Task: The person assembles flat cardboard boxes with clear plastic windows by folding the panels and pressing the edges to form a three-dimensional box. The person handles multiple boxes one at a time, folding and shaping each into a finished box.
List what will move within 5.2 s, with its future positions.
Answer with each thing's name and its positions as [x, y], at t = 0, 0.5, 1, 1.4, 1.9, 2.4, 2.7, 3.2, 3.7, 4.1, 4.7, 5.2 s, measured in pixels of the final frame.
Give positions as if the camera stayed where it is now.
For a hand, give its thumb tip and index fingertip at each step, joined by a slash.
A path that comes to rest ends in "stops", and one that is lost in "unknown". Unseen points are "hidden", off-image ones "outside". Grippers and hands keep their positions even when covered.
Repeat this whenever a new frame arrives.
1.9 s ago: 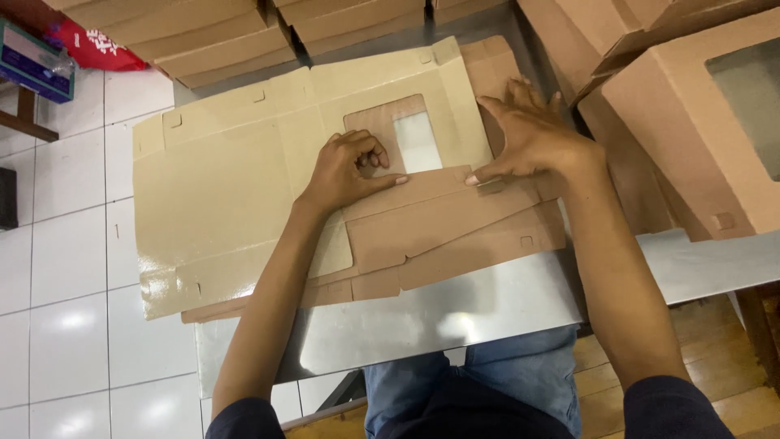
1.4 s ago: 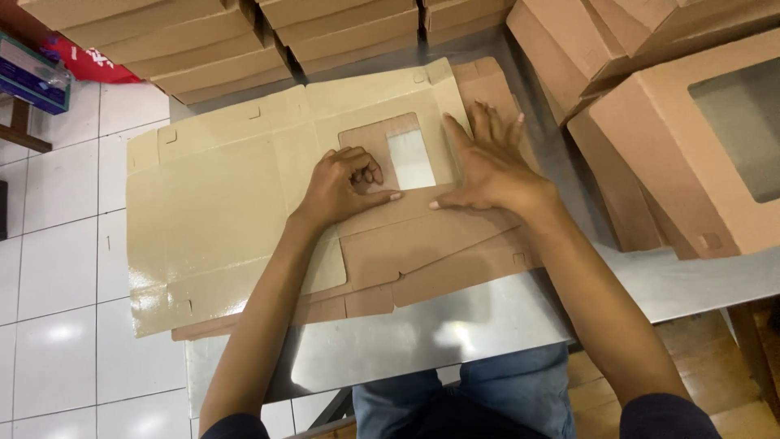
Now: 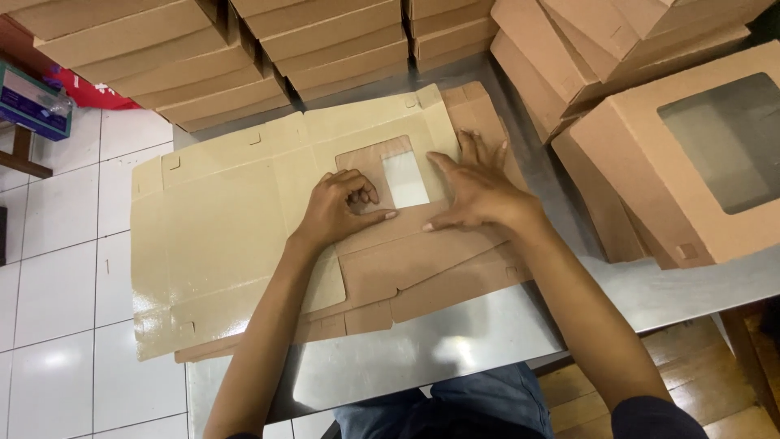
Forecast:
flat cardboard box blank with clear window: [301, 217] [300, 219] [300, 218] [300, 217] [306, 227] [320, 239] [321, 238] [318, 240] [323, 235] [325, 234] stops
left hand: [392, 216]/[374, 202] [393, 216]/[374, 202] [391, 216]/[374, 202] [383, 202]/[378, 197] [385, 230]/[380, 202] [384, 188]/[368, 153] [387, 190]/[356, 139] [385, 193]/[351, 130] [401, 192]/[410, 128] [409, 184]/[410, 135] [426, 184]/[411, 142] [423, 205]/[417, 166]
right hand: [429, 233]/[430, 154] [454, 219]/[451, 146] [419, 230]/[423, 156] [398, 241]/[399, 212] [416, 269]/[405, 269] [411, 317]/[397, 296] [412, 318]/[393, 296] [416, 271]/[411, 267] [481, 157]/[480, 142] [478, 149]/[471, 132] [480, 152]/[477, 143] [479, 154]/[477, 145]

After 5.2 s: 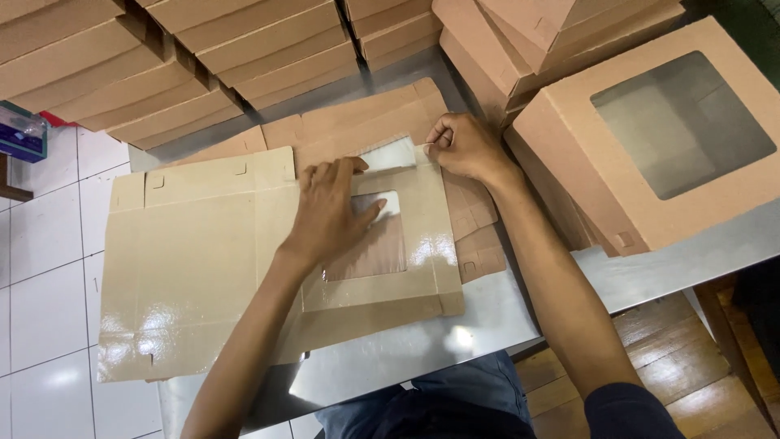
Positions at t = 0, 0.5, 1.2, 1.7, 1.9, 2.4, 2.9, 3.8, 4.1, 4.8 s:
left hand: [376, 208]/[366, 169] [392, 238]/[383, 199] [393, 244]/[379, 200] [394, 246]/[377, 202] [393, 248]/[378, 205] [391, 245]/[377, 200] [389, 245]/[377, 201] [393, 249]/[377, 205] [386, 240]/[378, 202] [381, 234]/[377, 199]
right hand: [432, 152]/[430, 143] [417, 174]/[427, 149] [361, 175]/[372, 127] [321, 188]/[335, 133] [321, 187]/[333, 133] [398, 178]/[413, 123] [411, 177]/[411, 127] [306, 191]/[309, 133] [310, 191]/[312, 135] [397, 178]/[399, 135]

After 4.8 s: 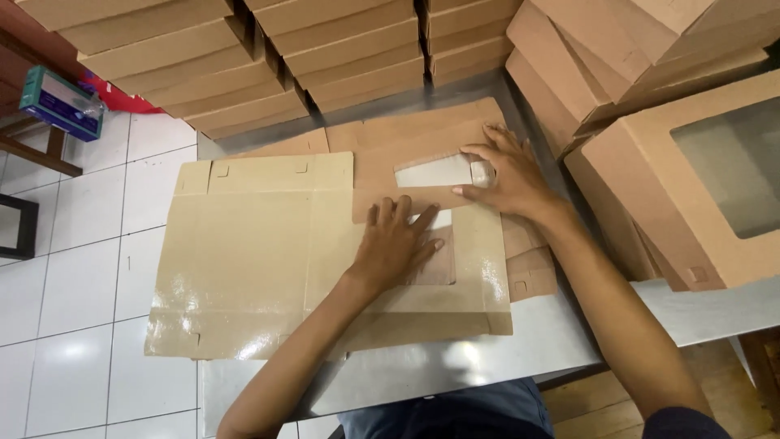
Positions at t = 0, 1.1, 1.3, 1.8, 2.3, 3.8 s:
flat cardboard box blank with clear window: [330, 250] [328, 259] [325, 256] [316, 243] [282, 187] [348, 266]
left hand: [433, 248]/[432, 214] [379, 202]/[389, 191] [377, 189]/[382, 181] [337, 153]/[330, 148] [321, 138]/[329, 171] [406, 312]/[420, 307]
right hand: [457, 196]/[460, 154] [405, 239]/[399, 211] [420, 359]/[402, 309] [416, 310]/[403, 298] [405, 248]/[407, 237] [442, 166]/[430, 131]

